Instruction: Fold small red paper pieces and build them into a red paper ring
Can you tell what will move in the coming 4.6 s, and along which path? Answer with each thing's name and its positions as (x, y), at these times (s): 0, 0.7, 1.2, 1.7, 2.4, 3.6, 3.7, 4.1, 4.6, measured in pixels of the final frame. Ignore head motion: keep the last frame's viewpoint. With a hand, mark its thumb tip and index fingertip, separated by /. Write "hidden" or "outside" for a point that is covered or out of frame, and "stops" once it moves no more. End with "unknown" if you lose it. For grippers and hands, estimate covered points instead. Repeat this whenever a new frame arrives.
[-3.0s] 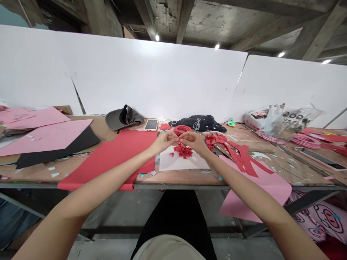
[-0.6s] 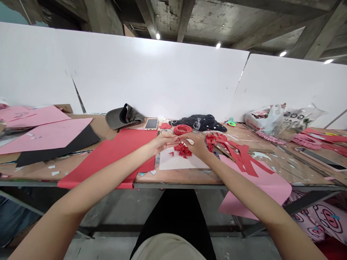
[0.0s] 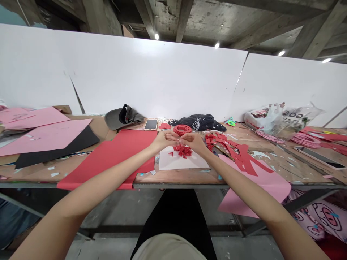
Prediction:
flat red paper slip: hidden (175, 136) (163, 139) (166, 144) hidden hidden hidden hidden hidden
left hand: (181, 143)/(179, 137) (176, 140)/(178, 132) (165, 144)/(162, 139) unknown
right hand: (178, 142)/(180, 142) (181, 140)/(182, 142) (185, 135)/(181, 136) (183, 137)/(180, 136) (180, 140)/(179, 139) (180, 140)/(181, 137) (181, 139)/(181, 138) (180, 141)/(178, 142) (179, 144)/(179, 144)

